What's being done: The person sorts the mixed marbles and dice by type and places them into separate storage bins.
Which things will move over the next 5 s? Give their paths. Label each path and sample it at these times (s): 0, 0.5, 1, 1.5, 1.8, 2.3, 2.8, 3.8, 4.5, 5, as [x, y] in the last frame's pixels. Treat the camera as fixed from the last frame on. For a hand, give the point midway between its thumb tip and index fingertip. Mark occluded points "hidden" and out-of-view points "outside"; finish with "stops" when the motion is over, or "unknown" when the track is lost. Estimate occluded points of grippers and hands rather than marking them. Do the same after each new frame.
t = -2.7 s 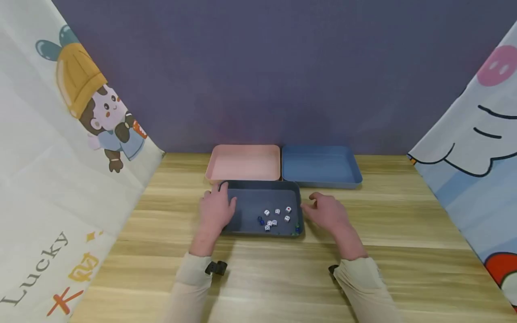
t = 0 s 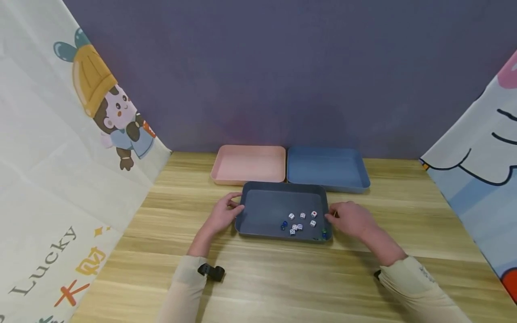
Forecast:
white die: [292, 216] [292, 216] [292, 216] [286, 210] [284, 207] [281, 203] [286, 183] [299, 155] [293, 156] [295, 156]
right hand: [332, 219] [324, 212] [300, 212] [294, 218] [294, 217] [287, 211] [292, 189] [301, 158] [297, 156] [304, 158]

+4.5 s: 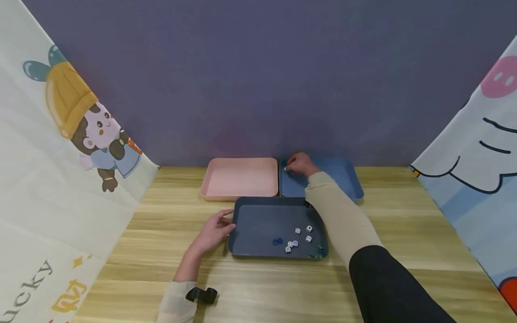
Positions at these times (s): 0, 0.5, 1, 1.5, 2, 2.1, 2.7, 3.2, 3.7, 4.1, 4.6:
white die: [297, 231] [297, 231] [297, 231] [297, 231] [297, 231] [297, 231] [297, 229] [297, 228] [296, 219] [297, 206] [299, 183]
right hand: [289, 167] [296, 168] [292, 169] [291, 177] [294, 207] [295, 214] [299, 231] [304, 229] [301, 221] [302, 209] [302, 188]

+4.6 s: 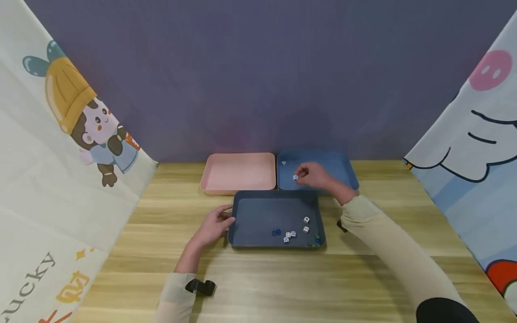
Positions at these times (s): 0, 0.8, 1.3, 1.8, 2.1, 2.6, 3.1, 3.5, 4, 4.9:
white die: [296, 177] [293, 159] [292, 159] [287, 163] stops
right hand: [299, 181] [296, 161] [295, 161] [293, 162] [297, 162] [299, 158] [296, 170] [286, 201] [288, 237] [292, 236]

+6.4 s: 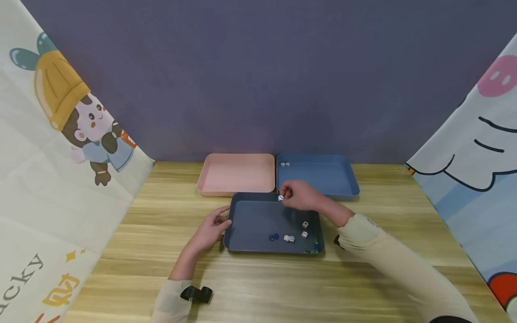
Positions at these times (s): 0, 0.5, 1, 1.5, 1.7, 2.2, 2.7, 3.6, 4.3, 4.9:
white die: [280, 197] [286, 172] [292, 162] stops
right hand: [284, 201] [290, 175] [295, 164] [297, 161] [297, 161] [300, 162] [298, 163] [286, 209] [287, 241] [290, 242]

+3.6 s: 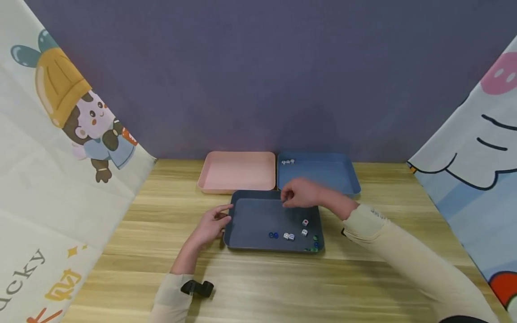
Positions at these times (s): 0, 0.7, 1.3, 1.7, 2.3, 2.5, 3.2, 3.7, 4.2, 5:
white die: [286, 236] [286, 236] [286, 236] [284, 236] [278, 229] [280, 221] [290, 183] [300, 160] [304, 154] [301, 155]
right hand: [286, 206] [287, 238] [290, 239] [288, 238] [281, 232] [283, 224] [295, 184] [304, 163] [308, 154] [307, 156]

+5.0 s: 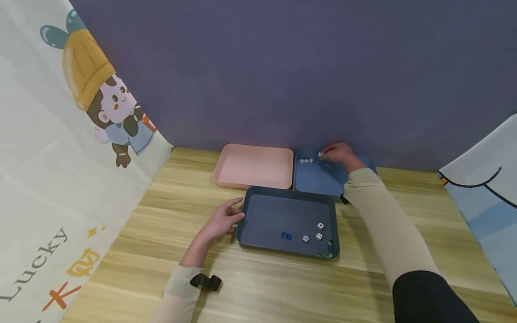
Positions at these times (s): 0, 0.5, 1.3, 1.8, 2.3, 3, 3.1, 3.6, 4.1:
white die: [306, 239] [306, 239] [306, 239] [306, 239] [304, 238] [302, 236] [301, 236] [297, 222] [302, 206]
right hand: [325, 155] [328, 153] [314, 177] [295, 227] [302, 243] [310, 240] [306, 240] [300, 227] [304, 212]

